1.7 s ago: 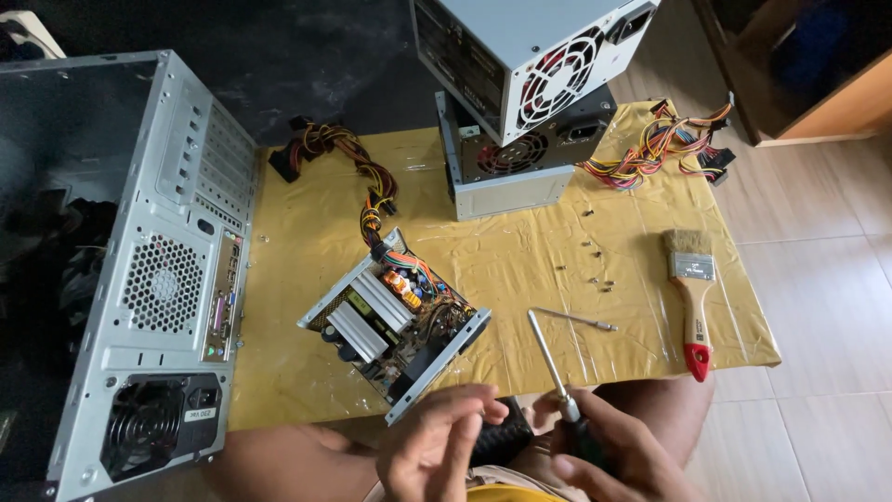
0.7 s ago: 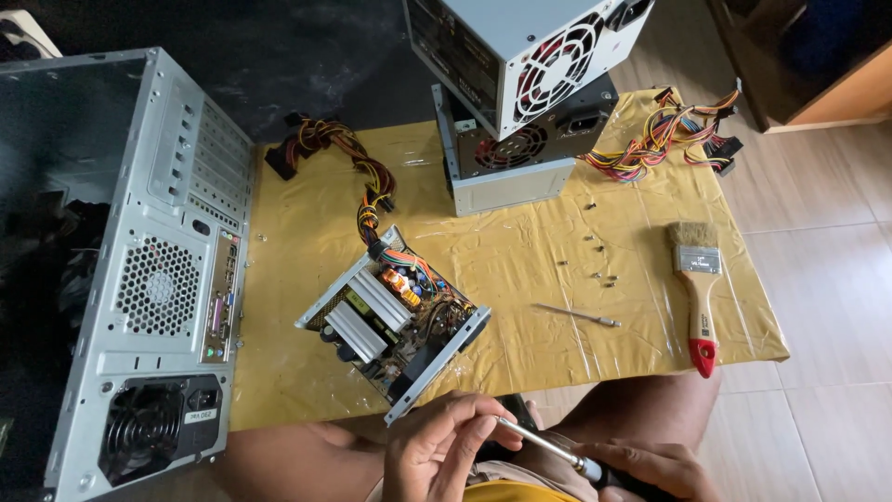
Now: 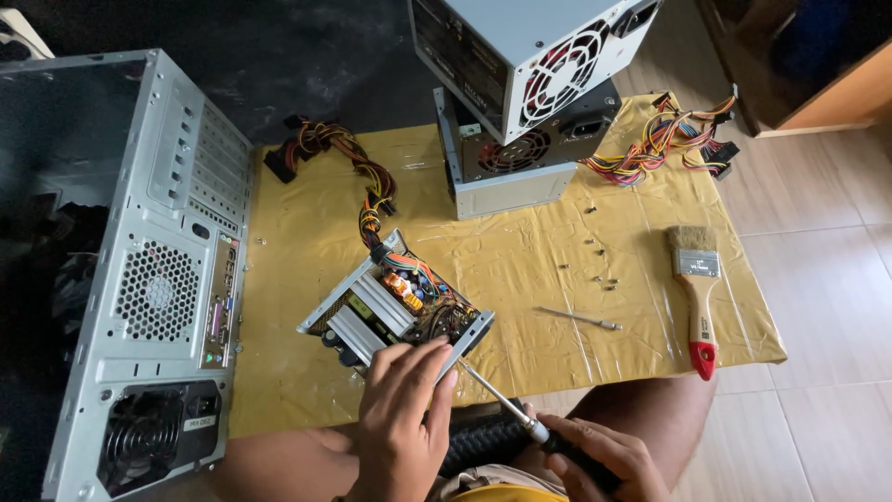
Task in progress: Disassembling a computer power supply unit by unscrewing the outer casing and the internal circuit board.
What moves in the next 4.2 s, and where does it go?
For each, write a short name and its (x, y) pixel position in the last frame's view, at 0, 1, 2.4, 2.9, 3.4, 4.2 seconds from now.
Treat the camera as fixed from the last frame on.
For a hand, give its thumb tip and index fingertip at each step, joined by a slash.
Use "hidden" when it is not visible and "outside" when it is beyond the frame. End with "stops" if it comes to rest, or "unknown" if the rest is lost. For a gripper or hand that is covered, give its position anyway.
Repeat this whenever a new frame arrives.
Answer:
screwdriver with green and black handle: (537, 430) (539, 433) (542, 426) (537, 419) (637, 266) (598, 412)
left hand: (454, 376)/(447, 348) (451, 371)/(436, 348) (452, 376)/(435, 357) (453, 370)/(442, 354) (464, 354)/(437, 326) (525, 481)/(517, 445)
right hand: (553, 465)/(541, 424) (552, 451)/(549, 426) (551, 455)/(556, 427) (553, 447)/(549, 434) (632, 255)/(620, 230) (539, 461)/(545, 444)

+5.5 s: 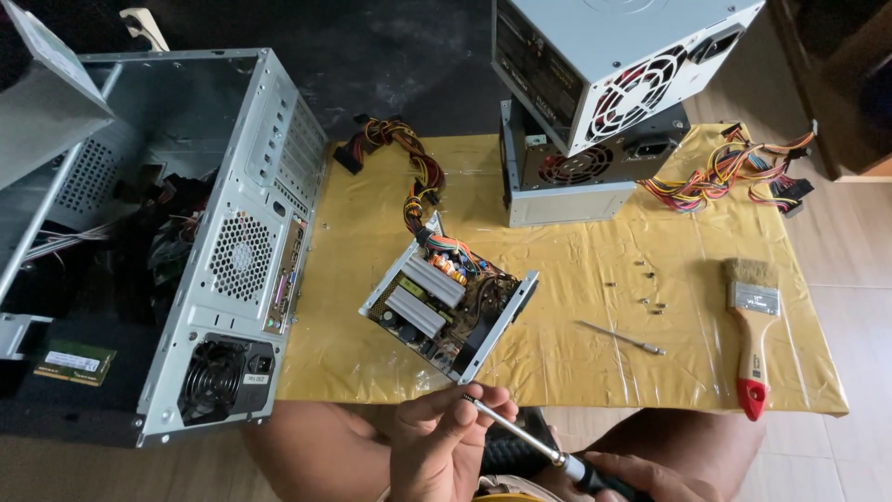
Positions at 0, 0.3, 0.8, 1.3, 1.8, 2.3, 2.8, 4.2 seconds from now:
opened power supply unit with cables: (449, 303) (449, 303) (458, 304) (449, 296) (443, 295) (460, 303) (464, 300) (467, 305)
screwdriver with green and black handle: (570, 466) (582, 477) (582, 456) (565, 451) (549, 439) (562, 435) stops
small screw: (468, 397) (482, 407) (495, 395) (476, 392) (461, 379) hidden hidden hidden
left hand: (463, 415)/(475, 393) (476, 455)/(469, 373) (482, 390)/(465, 358) (445, 368)/(441, 348) (448, 372)/(441, 345) (484, 386)/(471, 356) (487, 390)/(469, 355) (502, 400)/(469, 360)
right hand: (595, 492)/(598, 458) outside/(594, 474) (602, 484)/(604, 457) (583, 486)/(591, 454) (567, 472)/(576, 441) (584, 462)/(585, 442) (579, 476)/(587, 462) (577, 479)/(598, 447)

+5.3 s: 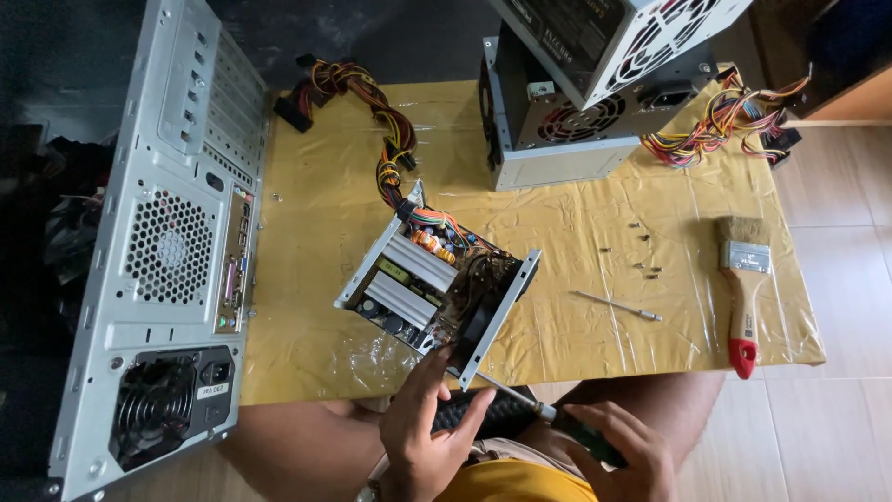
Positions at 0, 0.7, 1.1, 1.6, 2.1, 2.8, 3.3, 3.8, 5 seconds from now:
opened power supply unit with cables: (438, 287) (435, 286) (438, 288) (434, 287) (424, 284) (413, 320) (419, 327) (417, 317) (422, 323)
screwdriver with green and black handle: (545, 411) (537, 417) (541, 415) (538, 416) (676, 380) (547, 390) (563, 320) (548, 331) (542, 319)
left hand: (486, 392)/(444, 353) (483, 392)/(441, 353) (484, 393)/(443, 358) (482, 393)/(440, 353) (380, 367)/(321, 329) (334, 274)/(352, 248) (379, 366)/(346, 281) (377, 345)/(350, 268) (381, 350)/(353, 276)
right hand: (560, 449)/(568, 415) (544, 451)/(554, 421) (552, 451)/(561, 416) (560, 438)/(547, 427) (654, 416)/(649, 405) (533, 421)/(531, 365) (529, 346)/(535, 322) (503, 360)/(516, 314) (497, 344)/(511, 306)

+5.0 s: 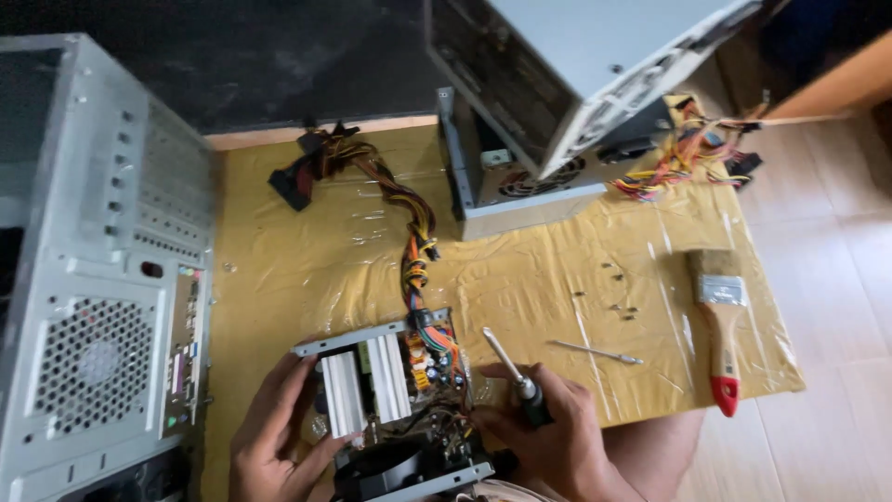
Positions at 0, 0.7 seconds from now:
opened power supply unit with cables: (394, 407) (422, 411)
screwdriver with green and black handle: (525, 388) (721, 327)
right hand: (479, 420)/(491, 377) (675, 339)/(682, 318)

